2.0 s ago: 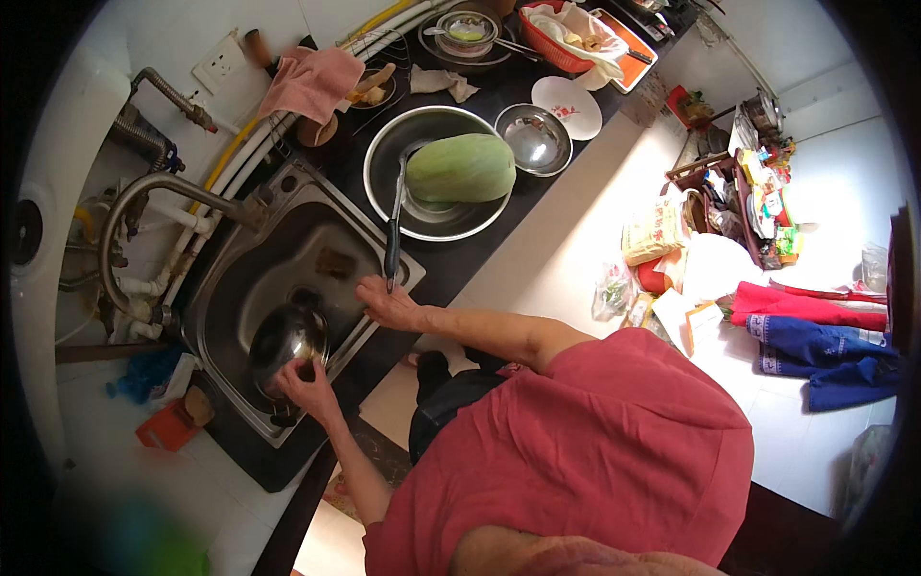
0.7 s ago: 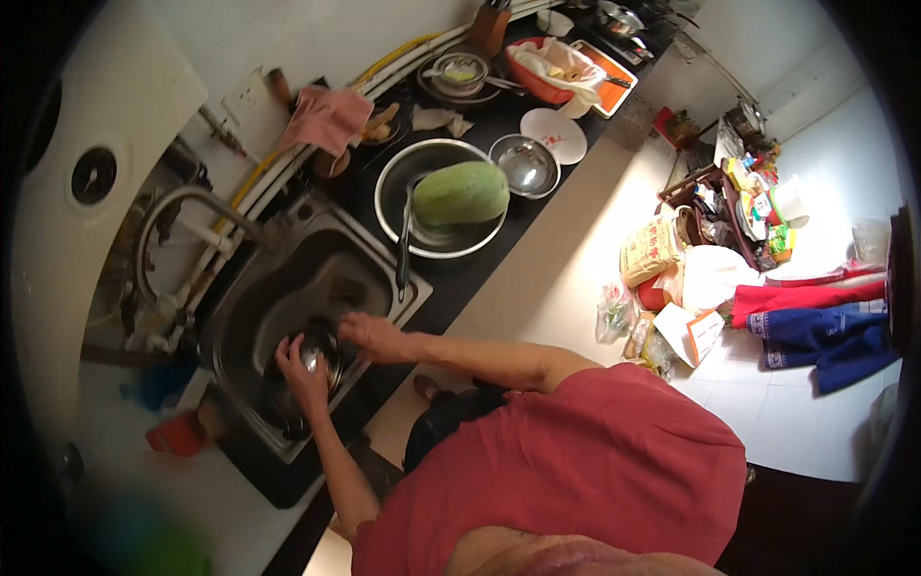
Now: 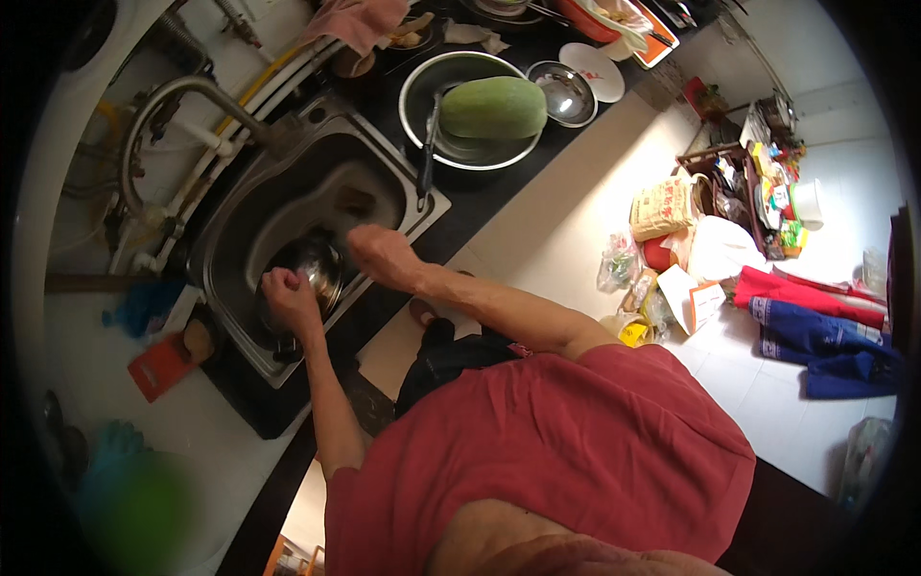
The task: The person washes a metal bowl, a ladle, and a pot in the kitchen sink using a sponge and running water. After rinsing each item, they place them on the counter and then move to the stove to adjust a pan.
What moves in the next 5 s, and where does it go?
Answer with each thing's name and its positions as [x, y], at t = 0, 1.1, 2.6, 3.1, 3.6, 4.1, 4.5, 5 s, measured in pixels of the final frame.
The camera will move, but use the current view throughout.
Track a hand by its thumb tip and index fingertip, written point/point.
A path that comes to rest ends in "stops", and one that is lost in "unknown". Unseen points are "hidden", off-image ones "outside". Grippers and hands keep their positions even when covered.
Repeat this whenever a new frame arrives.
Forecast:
left hand: [300, 276]/[292, 277] [299, 216]/[270, 207] [498, 47]/[473, 23] [529, 9]/outside outside outside outside outside
right hand: [362, 265]/[356, 252] [566, 192]/[565, 168] [676, 221]/[676, 209] [702, 198]/[704, 191] [711, 188]/[710, 181] [720, 163]/[715, 158] [724, 117]/[723, 110] [726, 122]/[725, 116]

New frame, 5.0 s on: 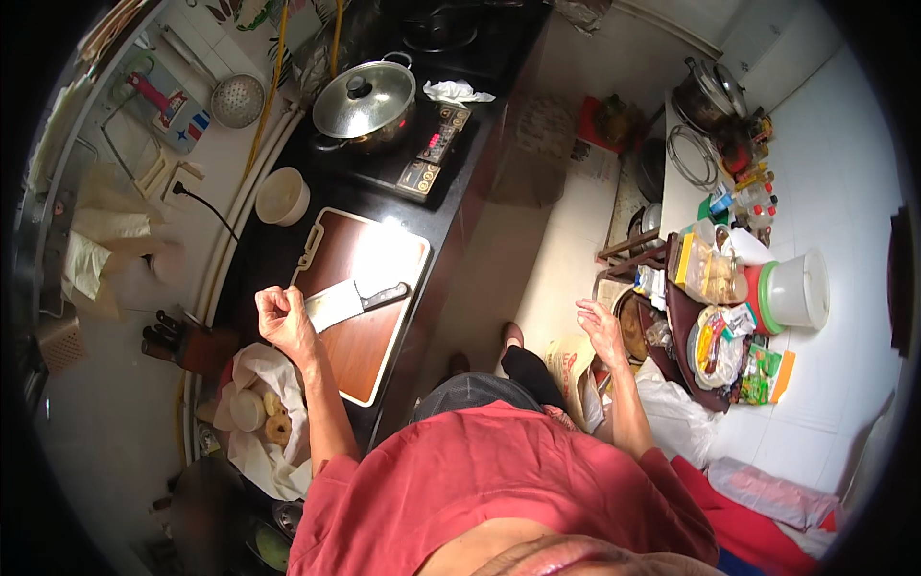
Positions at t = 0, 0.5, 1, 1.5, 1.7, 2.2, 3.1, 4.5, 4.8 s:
left hand: [293, 287]/[284, 309] [296, 306]/[291, 330] [301, 217]/[293, 236] [371, 114]/[362, 121] [374, 107]/[368, 111] [494, 81]/[489, 72] [439, 27]/[429, 10] [407, 52]/[392, 55] [404, 64]/[389, 69]
right hand: [581, 322]/[579, 304] [590, 230]/[583, 216] [553, 171]/[545, 161] [542, 114]/[539, 110] [545, 84]/[548, 87] [537, 64]/[528, 63] [569, 70]/[568, 63] [509, 20]/[508, 10] [507, 19]/[508, 10]

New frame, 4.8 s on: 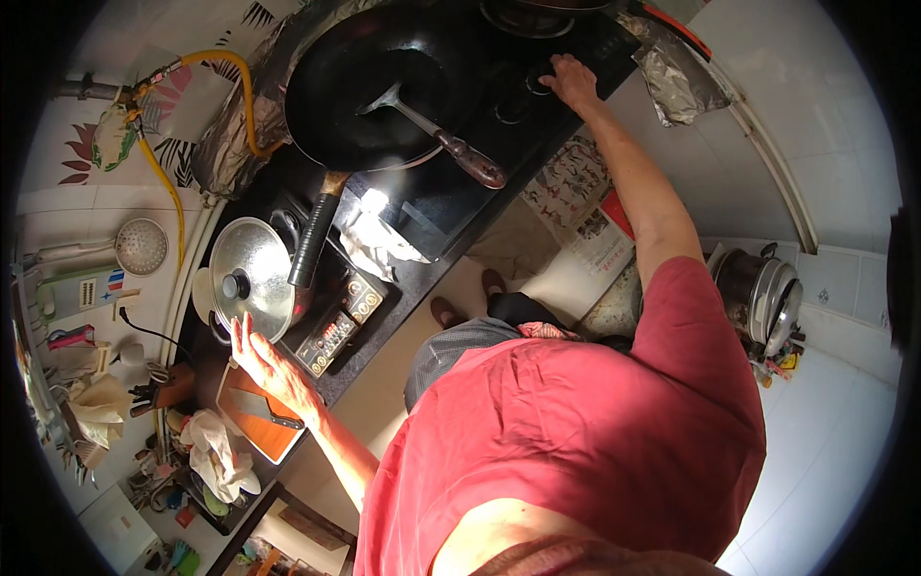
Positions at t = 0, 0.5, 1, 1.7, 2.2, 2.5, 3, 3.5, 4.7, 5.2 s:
black gas stove knob: [541, 81] [539, 81] [538, 81] [536, 81] [531, 88] [539, 82] [529, 87] [518, 97] stops
left hand: [254, 336]/[246, 317] [259, 331]/[253, 312] [263, 331]/[256, 313] [269, 336]/[261, 318] [265, 351]/[255, 335] [265, 347]/[253, 331] [262, 345]/[251, 329] [266, 338]/[257, 321] [269, 355]/[258, 339] [269, 356]/[258, 340]
right hand: [542, 78]/[554, 59] [537, 75]/[551, 69] [540, 74]/[548, 64] [537, 74]/[548, 63] [529, 91]/[533, 72] [547, 78]/[547, 62] [522, 86]/[531, 73] [513, 102]/[519, 91] stops

